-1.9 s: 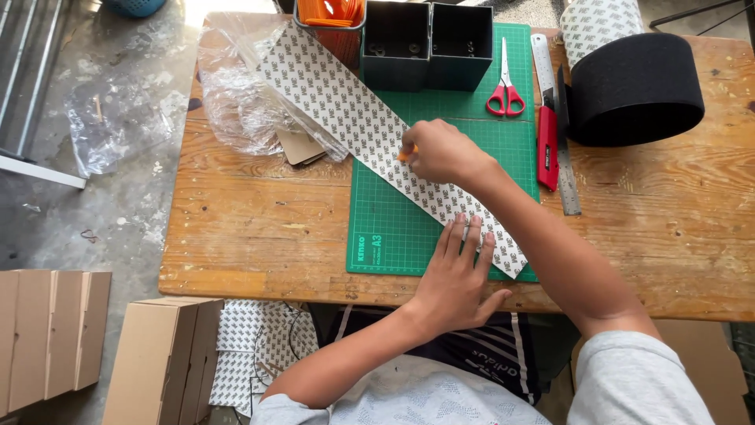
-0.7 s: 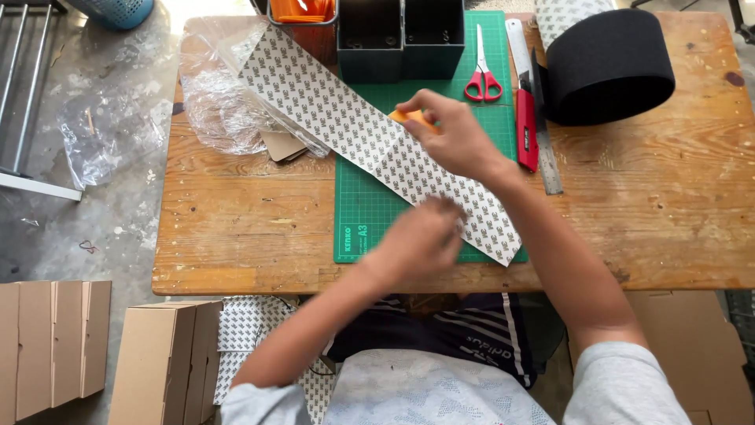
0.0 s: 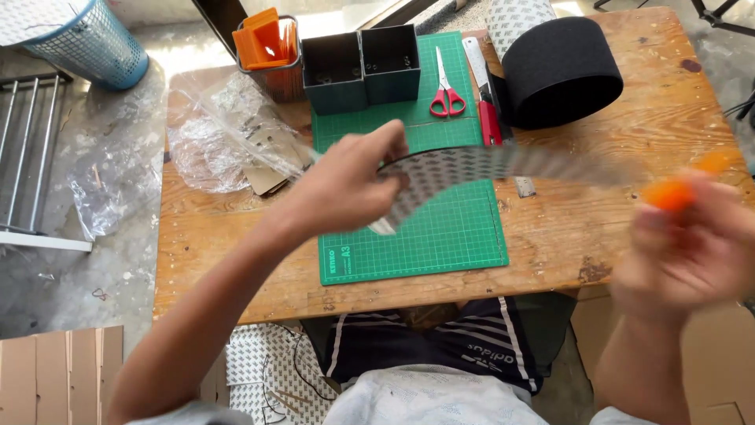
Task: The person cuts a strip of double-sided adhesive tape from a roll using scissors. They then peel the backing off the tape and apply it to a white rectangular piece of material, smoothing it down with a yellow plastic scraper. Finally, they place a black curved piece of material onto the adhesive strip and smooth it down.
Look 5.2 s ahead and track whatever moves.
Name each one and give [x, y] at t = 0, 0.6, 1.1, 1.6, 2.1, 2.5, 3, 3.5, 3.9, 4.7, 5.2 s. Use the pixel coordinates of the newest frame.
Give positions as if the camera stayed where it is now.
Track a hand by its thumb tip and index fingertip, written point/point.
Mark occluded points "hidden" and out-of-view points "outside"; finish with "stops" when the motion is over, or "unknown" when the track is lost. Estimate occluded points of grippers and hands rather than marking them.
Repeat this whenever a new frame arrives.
white printed adhesive strip with black underside: [454, 165] [468, 249] [460, 235] [467, 225] [475, 232] [461, 216] [461, 211] [461, 223] [449, 219] [452, 225] [463, 229]
yellow-orange plastic scraper: [684, 187] [502, 185] [494, 218] [485, 203] [455, 194] [391, 156] [365, 99] [451, 208] [398, 183] [334, 149] [397, 184]
left hand: [402, 182]/[398, 175] [447, 243]/[453, 233] [445, 234]/[444, 246] [478, 278]/[472, 240] [495, 286]/[475, 232] [492, 288]/[471, 229] [487, 278]/[472, 231] [507, 292]/[475, 272] [496, 288]/[465, 231] [496, 282]/[467, 241] [496, 288]/[462, 235]
right hand: [648, 203]/[658, 205] [515, 204]/[495, 171] [488, 229]/[474, 207] [489, 211]/[484, 210] [455, 197]/[457, 202] [394, 157]/[393, 159] [370, 107]/[367, 107] [460, 218]/[452, 222] [419, 186]/[418, 198] [346, 153]/[341, 155] [396, 190]/[392, 188]

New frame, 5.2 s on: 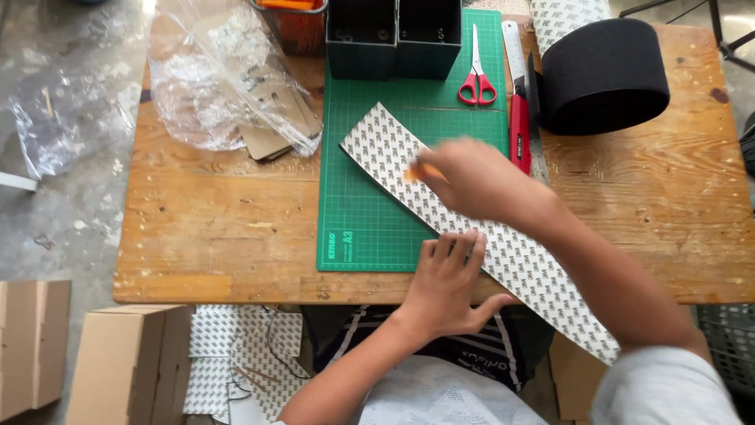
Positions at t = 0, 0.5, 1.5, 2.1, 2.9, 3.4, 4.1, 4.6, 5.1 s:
white printed adhesive strip with black underside: [486, 234] [494, 206] [524, 207] [495, 213] [474, 194] [486, 222] [478, 206] [468, 196] [461, 216]
yellow-orange plastic scraper: [419, 172] [437, 206] [338, 141] [466, 194] [382, 150] [367, 109] [466, 230] [401, 158] [324, 108]
left hand: [512, 300]/[482, 239] [502, 311]/[493, 259] [531, 311]/[514, 258] [508, 286]/[495, 239] [498, 299]/[491, 236] [500, 287]/[489, 236] [523, 325]/[515, 276] [524, 321]/[505, 276] [516, 302]/[507, 254]
right hand: [419, 179]/[411, 176] [460, 226]/[445, 225] [361, 143]/[357, 149] [470, 212]/[458, 203] [403, 159]/[399, 160] [365, 120]/[362, 103] [492, 254]/[468, 246] [421, 186]/[404, 189] [336, 113]/[327, 107]

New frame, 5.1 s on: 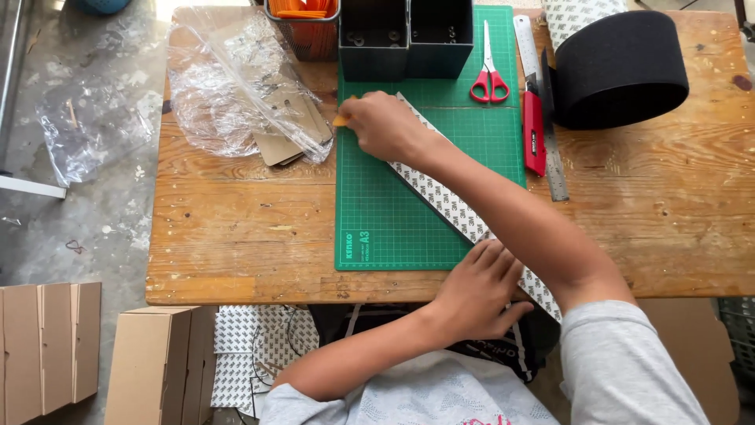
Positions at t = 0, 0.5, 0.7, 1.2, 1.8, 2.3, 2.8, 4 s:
yellow-orange plastic scraper: [341, 119] [501, 199] [493, 192] [404, 114] [411, 99] [355, 131] [487, 173] [583, 168]
left hand: [534, 306]/[524, 259] [520, 274]/[510, 229] [521, 283]/[509, 231] [515, 285]/[507, 229] [500, 229]/[478, 183] [488, 234]/[466, 180] [459, 219]/[455, 176] [463, 234]/[469, 219]
right hand: [353, 124]/[344, 118] [505, 211]/[498, 211] [494, 203]/[488, 205] [431, 123]/[424, 129] [415, 107]/[407, 104] [359, 134]/[352, 135] [489, 188]/[482, 181] [587, 185]/[599, 166]

